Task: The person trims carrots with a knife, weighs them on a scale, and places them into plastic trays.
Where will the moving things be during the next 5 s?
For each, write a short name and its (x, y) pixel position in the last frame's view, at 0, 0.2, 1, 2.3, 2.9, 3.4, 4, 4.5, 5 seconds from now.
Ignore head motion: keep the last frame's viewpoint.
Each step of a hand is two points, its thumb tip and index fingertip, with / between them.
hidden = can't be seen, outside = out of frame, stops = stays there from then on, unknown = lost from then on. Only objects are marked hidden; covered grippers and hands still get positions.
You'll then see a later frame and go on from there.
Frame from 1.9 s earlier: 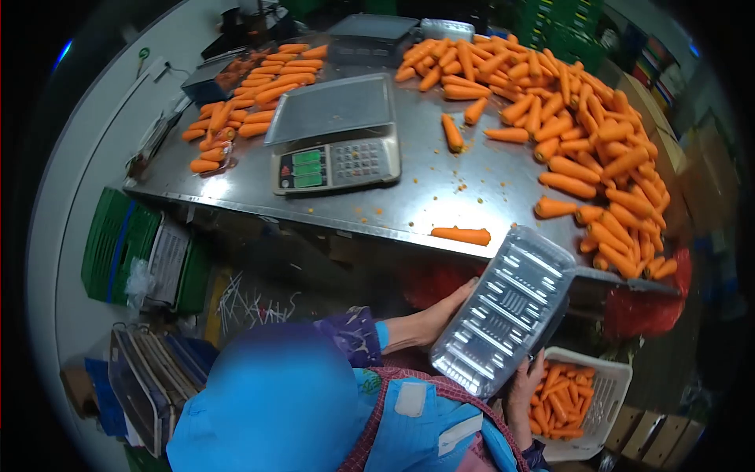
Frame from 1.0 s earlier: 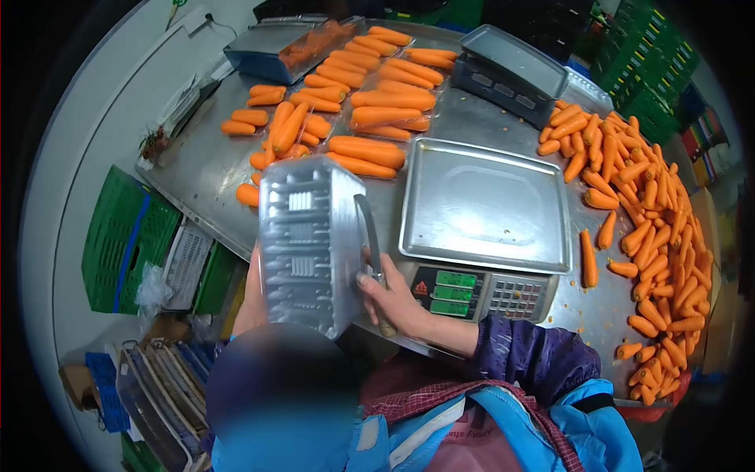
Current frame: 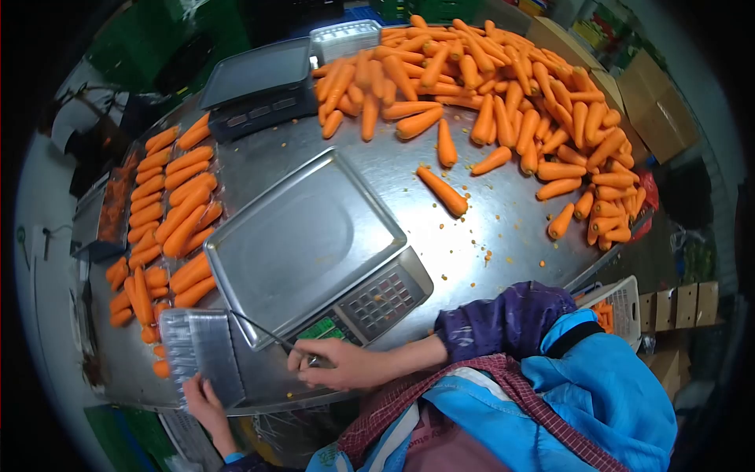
stack of clear plastic trays: (201, 354) (207, 352) (248, 340) stops
curved knife: (281, 341) (366, 282) (478, 228) (559, 176) (512, 131) (528, 135) (519, 203) (524, 217) (524, 211)
clear plastic tray: hidden hidden (165, 292) (306, 253) stops
carrot: (483, 120) (483, 120) (483, 120) (485, 178) (455, 224) (447, 220) (450, 184) (471, 201) (481, 211)
carrot: (503, 122) (503, 122) (503, 122) (503, 122) (505, 120) (496, 125) (469, 214) (485, 226) (496, 229)
left hand: (204, 384)/(198, 377) (198, 382)/(195, 379) (184, 349)/(176, 347) (505, 173)/(491, 159) (453, 181)/(465, 180) (440, 177)/(455, 180) (505, 205)/(471, 174) (499, 226)/(493, 185) (510, 232)/(502, 189)
right hand: (302, 374)/(298, 369) (376, 323)/(365, 312) (477, 249)/(473, 257) (558, 165)/(536, 164) (511, 144)/(519, 141) (511, 132)/(511, 131) (507, 232)/(497, 215) (533, 215)/(527, 201) (530, 209)/(526, 196)

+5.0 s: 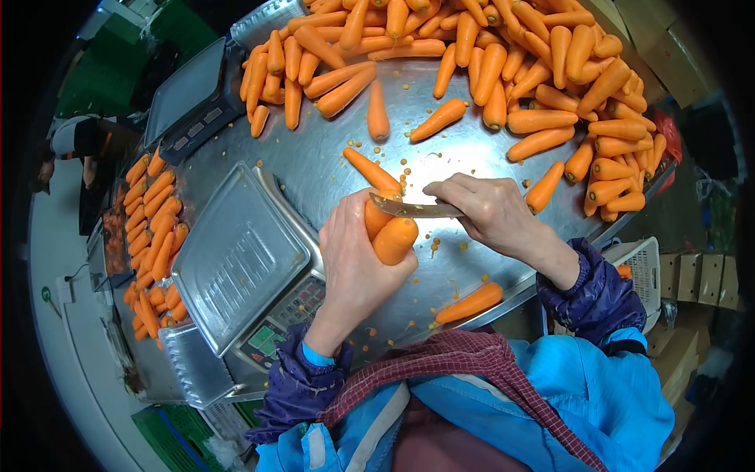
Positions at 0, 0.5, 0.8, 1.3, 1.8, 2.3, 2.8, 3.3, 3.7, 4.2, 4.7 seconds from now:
curved knife: (434, 211) (446, 177) (451, 180) (427, 221) (419, 219) (439, 127) (466, 79) (431, 199) (402, 229) (367, 213) (339, 262)
carrot: (380, 215) (390, 224) (357, 211) (376, 229) (185, 251) (236, 265) (223, 268) stops
carrot: (394, 241) (398, 260) (347, 240) (315, 236) (201, 280) (247, 276) (249, 270) (238, 283) stops
carrot: (445, 71) (445, 71) (445, 71) (445, 71) (445, 71) (445, 71) (438, 74) (362, 198) (317, 219) (352, 253) (367, 265)
left hand: (404, 248)/(379, 195) (411, 259)/(393, 204) (358, 220)/(353, 186) (279, 215)/(325, 200) (215, 274)/(190, 243) (243, 287)/(220, 237) (258, 263)/(247, 233) (368, 224)/(339, 175) (242, 243)/(265, 222) (271, 270)/(299, 252) (328, 331)/(307, 287)
right hand: (447, 206)/(435, 190) (465, 183)/(450, 166) (456, 187)/(439, 174) (427, 227)/(410, 213) (427, 223)/(418, 213) (431, 127)/(434, 122) (440, 81)/(447, 72) (410, 233)/(399, 210) (402, 225)/(386, 214) (387, 216)/(367, 204) (329, 300)/(329, 271)

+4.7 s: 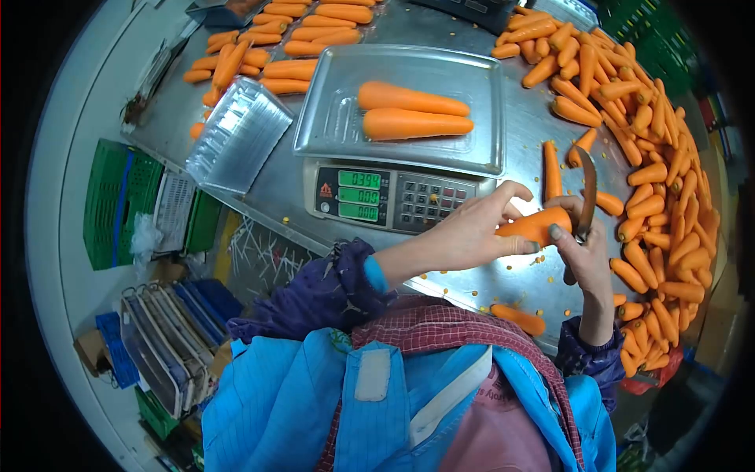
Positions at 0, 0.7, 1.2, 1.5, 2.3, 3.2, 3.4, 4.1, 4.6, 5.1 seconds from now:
curved knife: (584, 218) (569, 189) (522, 131) (484, 119) (492, 106) (387, 28) (387, 2) (569, 134) (596, 109) (588, 95)
clear plastic tray: (413, 112) (413, 112) (413, 112) (401, 124) (400, 109) (323, 20) (329, 18) stops
clear plastic tray: hidden hidden hidden hidden hidden hidden hidden hidden (243, 116) (391, 91)
carrot: (410, 99) (410, 99) (367, 87) (344, 59) (344, 59) (344, 59) (344, 59) hidden hidden hidden
carrot: (415, 124) (395, 141) (315, 28) stops
carrot: (533, 229) (514, 156) (468, 122) (428, 128) (330, 16) stops
left hand: (529, 248)/(526, 201) (352, 127)/(350, 98) (362, 109)/(363, 84) (347, 118)/(328, 79) (325, 121)/(323, 113) (279, 28)/(280, 20) (262, 24)/(263, 16) (221, 145)/(218, 153) (218, 146)/(216, 153) (366, 119)/(368, 108)
right hand: (550, 230)/(551, 211) (567, 160)/(558, 178) (507, 104)/(500, 116) (449, 105)/(457, 96) (470, 118)/(474, 110) (365, 19)/(371, 19) (391, 12)/(396, 12) (554, 133)/(548, 133) (586, 110)/(587, 107) (580, 107)/(586, 90)

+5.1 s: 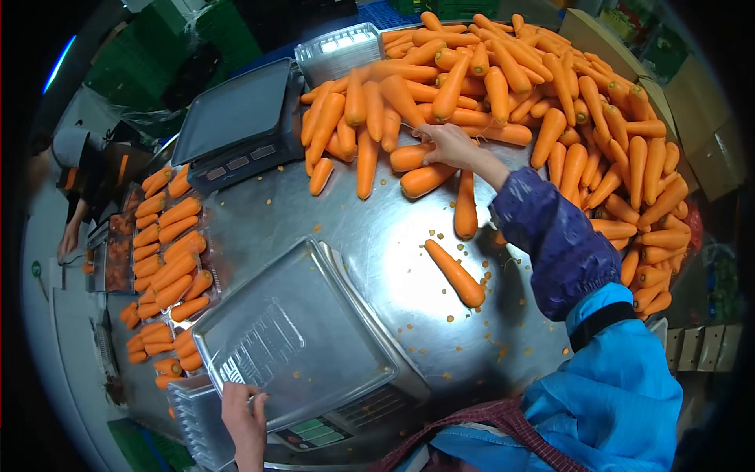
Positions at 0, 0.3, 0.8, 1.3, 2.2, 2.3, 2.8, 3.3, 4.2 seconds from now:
curved knife: (425, 137) (485, 182) (528, 261) (463, 309) (485, 284) (471, 288) (458, 154) (453, 123) (506, 283)
carrot: (410, 157) (438, 188) (424, 340) (421, 333) (397, 346) (385, 338) (279, 347) (278, 353) (262, 346)
carrot: (451, 86) (451, 86) (451, 86) (451, 86) (451, 86) (451, 86) (451, 86) (451, 86) (452, 279)
left hand: (261, 401)/(252, 397) (315, 381)/(315, 374) (447, 374)/(433, 329) (441, 374)/(424, 331) (395, 389)/(390, 344) (376, 381)/(372, 337) (280, 378)/(264, 342) (267, 372)/(256, 343) (414, 308)/(418, 271)
right hand: (428, 161)/(419, 133) (459, 214)/(448, 174) (490, 293)/(476, 261) (474, 307)/(458, 295) (444, 318)/(433, 320) (432, 309)/(426, 303) (450, 168)/(456, 162) (437, 135)/(456, 120) (523, 249)/(464, 284)

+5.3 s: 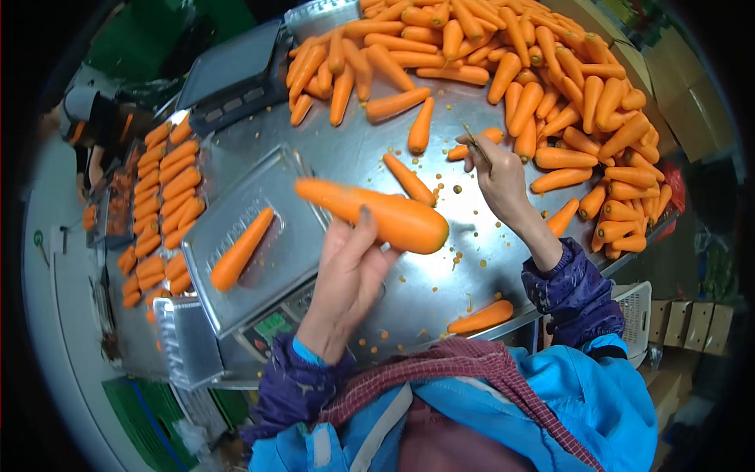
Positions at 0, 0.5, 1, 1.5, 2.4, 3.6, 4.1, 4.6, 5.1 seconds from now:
curved knife: (480, 151) (415, 188) (440, 167) (397, 132) (302, 75) (363, 166) (345, 212) (347, 242) (277, 202)
carrot: (375, 215) (372, 223) (282, 239) (244, 249) (239, 248) (239, 248) (239, 248) (239, 248) (237, 264)
carrot: (307, 70) (307, 70) (307, 70) (307, 70) (294, 60) (328, 223) (321, 253) (278, 230) (246, 239)
left hand: (361, 210)/(376, 191) (373, 249)/(354, 202) (283, 266)/(263, 228) (217, 257)/(209, 240) (209, 253)/(206, 248) (346, 255)/(339, 223) (328, 285)/(308, 247) (283, 272)/(274, 243) (228, 289)/(207, 269)
right hand: (476, 156)/(467, 144) (425, 182)/(409, 162) (429, 167)/(417, 163) (392, 140)/(390, 141) (296, 81)/(293, 79) (327, 217)/(317, 194) (352, 197)/(326, 186) (307, 256)/(319, 216) (259, 226)/(254, 193)

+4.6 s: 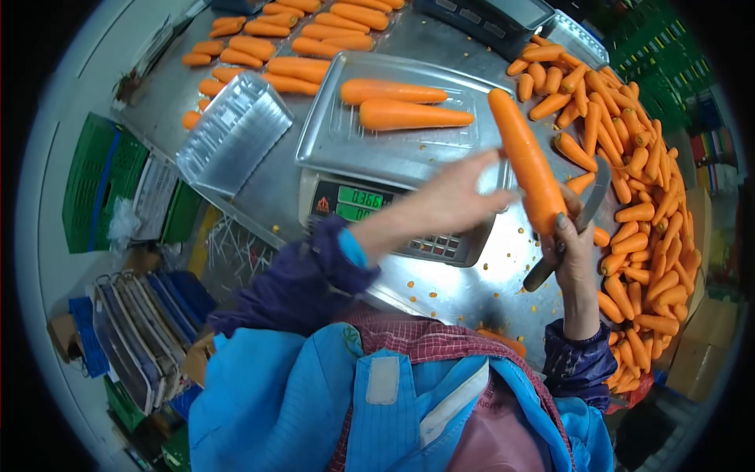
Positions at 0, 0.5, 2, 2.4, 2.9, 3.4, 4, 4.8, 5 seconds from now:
curved knife: (574, 230) (543, 146) (410, 31) (399, 19) (544, 82) (545, 67) (590, 138) (621, 242) (609, 249)
clear plastic tray: (403, 109) (403, 109) (338, 28) (343, 24) stops
clear plastic tray: hidden hidden hidden hidden hidden hidden (228, 113) (235, 107) (310, 86)
carrot: (413, 116) (397, 127) (338, 28) stops
carrot: (527, 162) (465, 124) (350, 17) stops
carrot: hidden hidden hidden (544, 51) (544, 51) (545, 50) (583, 84) (611, 185) (591, 194)
left hand: (516, 196)/(506, 163) (372, 136)/(378, 101) (287, 30)/(283, 28) (283, 35)/(284, 30) (235, 124)/(227, 118) (223, 145)/(218, 144) (224, 146)/(220, 147) (218, 116)/(216, 118) (313, 104)/(314, 102)
right hand: (558, 212)/(549, 186) (513, 141)/(516, 112) (380, 24)/(387, 25) (391, 25)/(393, 27) (528, 67)/(529, 69) (533, 48)/(540, 62) (606, 124)/(577, 107) (637, 246)/(592, 197) (613, 257)/(580, 203)

